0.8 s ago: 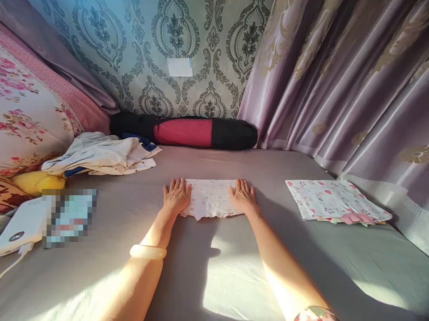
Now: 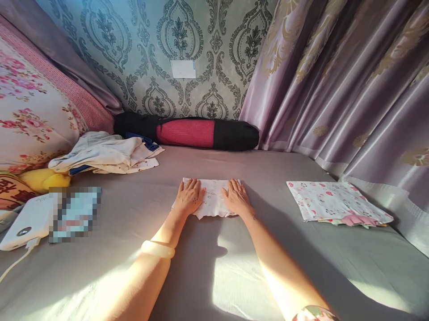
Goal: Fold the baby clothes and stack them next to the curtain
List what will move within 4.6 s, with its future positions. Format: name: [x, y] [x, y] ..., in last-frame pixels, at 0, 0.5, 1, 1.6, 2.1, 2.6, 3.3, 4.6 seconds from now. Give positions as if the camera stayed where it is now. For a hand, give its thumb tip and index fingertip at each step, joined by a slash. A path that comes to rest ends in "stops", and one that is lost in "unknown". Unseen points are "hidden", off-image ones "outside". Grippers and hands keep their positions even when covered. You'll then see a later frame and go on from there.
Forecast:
left hand: [203, 189]/[201, 183] [182, 185]/[184, 182] [177, 185]/[180, 183] [174, 186]/[178, 183] [173, 186]/[176, 183] [171, 185]/[175, 183] [170, 183]/[174, 181] [202, 194]/[206, 186]

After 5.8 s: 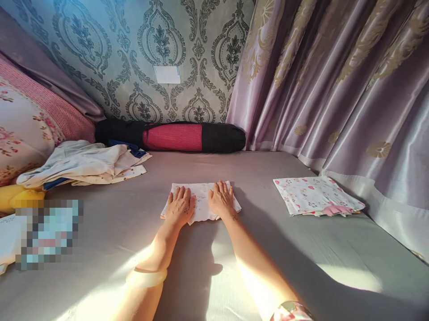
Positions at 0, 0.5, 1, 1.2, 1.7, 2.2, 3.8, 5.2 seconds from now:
white baby garment with small print: [201, 202] [201, 202] [201, 202] [204, 201] [201, 200] [202, 201] [281, 192] [309, 194]
left hand: [192, 197]/[189, 190] [185, 194]/[181, 187] [186, 195]/[181, 188] [180, 194]/[177, 188] [171, 195]/[169, 199] [178, 194]/[171, 198] [261, 180]/[256, 182] unknown
right hand: [211, 191]/[215, 184] [216, 188]/[225, 182] [217, 189]/[224, 183] [225, 187]/[225, 184] [232, 191]/[234, 195] [228, 191]/[233, 194] [316, 188]/[317, 190] [361, 186]/[354, 190]

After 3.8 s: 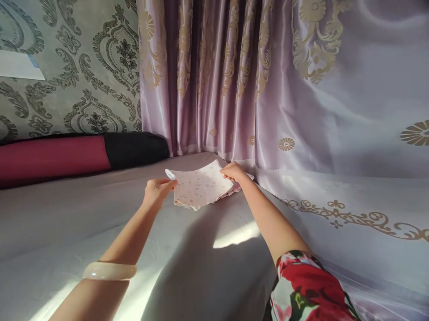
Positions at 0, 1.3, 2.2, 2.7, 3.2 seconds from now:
white baby garment with small print: [200, 185] [227, 178] stops
right hand: [221, 174]/[222, 175] [247, 165]/[245, 168] [235, 173]/[236, 171] [217, 177]/[221, 174] unknown

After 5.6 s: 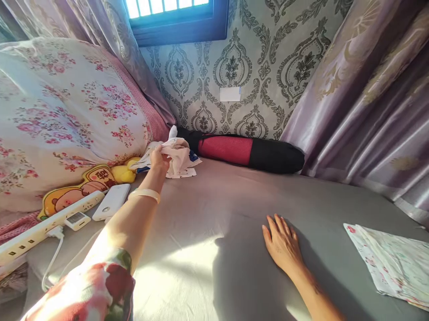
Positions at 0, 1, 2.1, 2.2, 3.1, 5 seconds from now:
white long-sleeved baby shirt: [174, 155] [250, 188] [257, 203] [256, 203] [258, 204] [262, 172]
left hand: [162, 145]/[164, 143] [246, 167]/[244, 173] [260, 229]/[251, 225] [251, 224]/[249, 221] [223, 198]/[222, 197] [232, 125]/[231, 127]
right hand: [266, 227]/[268, 217] [278, 218]/[277, 203] [291, 212]/[285, 204] [290, 211]/[284, 203] [291, 199]/[285, 190] [343, 142]/[334, 147]

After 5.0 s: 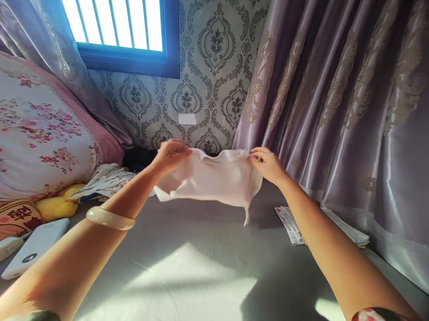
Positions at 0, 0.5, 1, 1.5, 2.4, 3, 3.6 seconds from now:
white long-sleeved baby shirt: [211, 177] [214, 171] [214, 178] [214, 179] [197, 255] [201, 262] [202, 246]
right hand: [251, 153]/[249, 157] [249, 152]/[248, 155] [249, 153]/[246, 155] [255, 159]/[250, 157] [228, 195]/[227, 197] [225, 208]/[225, 210] [225, 200]/[224, 201]

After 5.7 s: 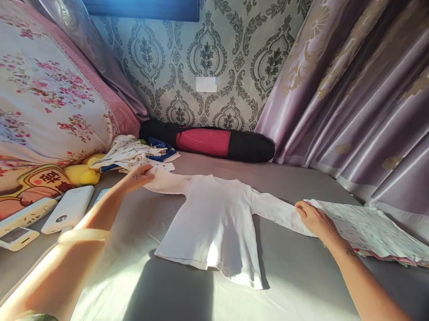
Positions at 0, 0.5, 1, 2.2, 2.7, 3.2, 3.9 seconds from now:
right hand: [299, 209]/[295, 209] [300, 209]/[294, 209] [258, 212]/[254, 211] [257, 260]/[268, 276] [262, 270]/[278, 276] [229, 230]/[224, 222] [231, 224]/[242, 213]

